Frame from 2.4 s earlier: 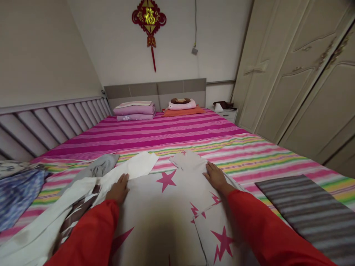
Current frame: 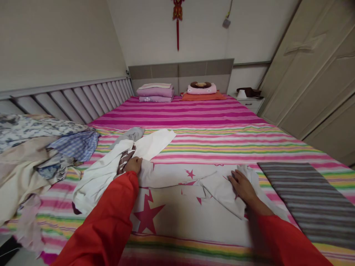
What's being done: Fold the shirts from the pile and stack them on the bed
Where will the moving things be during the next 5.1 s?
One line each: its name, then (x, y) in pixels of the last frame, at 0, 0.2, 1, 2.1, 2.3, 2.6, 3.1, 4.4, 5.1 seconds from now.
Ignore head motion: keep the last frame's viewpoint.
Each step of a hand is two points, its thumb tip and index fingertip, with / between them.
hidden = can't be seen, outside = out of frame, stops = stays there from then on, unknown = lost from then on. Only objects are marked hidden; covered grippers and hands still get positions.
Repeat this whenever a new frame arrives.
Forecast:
white T-shirt with pink stars: (189, 197) (188, 197) (187, 196) (178, 194) (178, 196) (179, 196) (189, 200) (195, 202) (201, 202)
left hand: (140, 158)/(140, 162) (131, 158)/(131, 160) (149, 177)/(148, 171) (214, 225)/(222, 223) (227, 231)/(229, 232) (227, 232)/(229, 231) (217, 181)/(215, 177) (204, 178)/(196, 165) (203, 180)/(201, 170)
right hand: (229, 176)/(228, 173) (229, 177)/(229, 172) (232, 193)/(235, 192) (241, 166)/(240, 170) (244, 169)/(241, 165) (235, 178)/(230, 172) (242, 182)/(237, 189) (230, 175)/(227, 178) (225, 172)/(226, 176)

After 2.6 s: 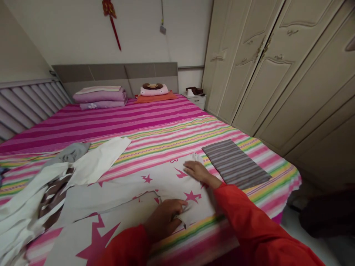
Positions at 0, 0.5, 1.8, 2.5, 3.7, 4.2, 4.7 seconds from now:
white T-shirt with pink stars: (140, 207) (149, 206) (156, 205) (161, 202) (152, 205) stops
left hand: (180, 220)/(181, 218) (168, 177)/(169, 174) (161, 178)/(153, 168) (160, 181)/(158, 171) (136, 181)/(130, 175) (95, 198)/(96, 190) unknown
right hand: (187, 168)/(183, 164) (189, 170)/(189, 177) (182, 166)/(181, 170) (179, 166)/(181, 169) (167, 176)/(168, 167) (182, 165)/(184, 158) (203, 162)/(202, 163)

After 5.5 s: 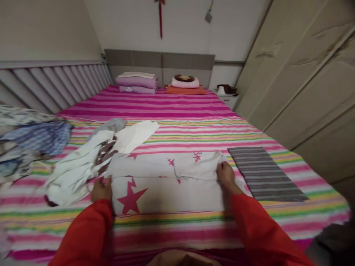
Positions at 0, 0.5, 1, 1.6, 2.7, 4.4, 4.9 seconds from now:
white T-shirt with pink stars: (168, 182) (173, 183) (171, 182) (172, 184) (171, 179) (170, 177) (170, 174)
left hand: (109, 176)/(103, 178) (106, 178)/(106, 177) (112, 173)/(110, 180) (154, 172)/(152, 161) (119, 145)/(118, 148) (120, 158)/(118, 158) (115, 162)/(113, 166)
right hand: (219, 163)/(218, 165) (218, 161)/(219, 164) (216, 159)/(218, 159) (205, 159)/(207, 153) stops

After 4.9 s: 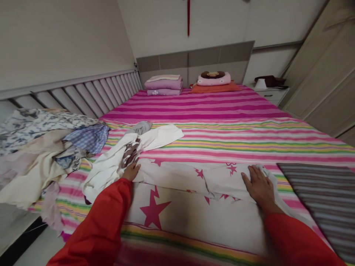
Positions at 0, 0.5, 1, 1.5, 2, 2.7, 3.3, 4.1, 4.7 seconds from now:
left hand: (141, 165)/(139, 168) (171, 167)/(171, 158) (152, 166)/(147, 158) (155, 175)/(151, 166) stops
right hand: (244, 174)/(248, 166) (244, 174)/(247, 166) (244, 173)/(247, 166) (243, 171)/(248, 165) (159, 175)/(163, 163) (248, 170)/(251, 163) (261, 164)/(260, 163) (218, 176)/(221, 166) (252, 181)/(258, 173)

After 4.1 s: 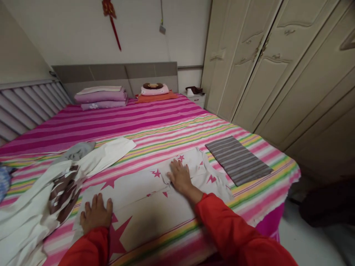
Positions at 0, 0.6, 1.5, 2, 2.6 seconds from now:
left hand: (109, 198)/(101, 193) (109, 199)/(101, 193) (113, 207)/(107, 198) (115, 203)/(110, 194) (157, 195)/(156, 184)
right hand: (171, 171)/(173, 161) (195, 165)/(198, 157) (189, 177)/(192, 168) (188, 176)/(191, 168) (171, 200)/(169, 185)

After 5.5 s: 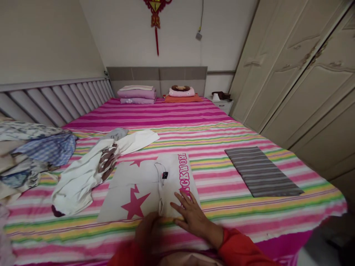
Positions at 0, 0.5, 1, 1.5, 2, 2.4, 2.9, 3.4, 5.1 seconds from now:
white T-shirt with pink stars: (153, 186) (154, 183) (154, 183) (154, 183) (154, 183) (154, 183) (154, 183) (154, 183) (168, 185)
right hand: (176, 223)/(170, 205) (186, 198)/(182, 187) (185, 203)/(181, 189) (185, 203)/(181, 189) (185, 199)/(180, 190) (175, 179)/(175, 170) (176, 160)/(177, 154) (184, 175)/(187, 167) (190, 181)/(192, 174)

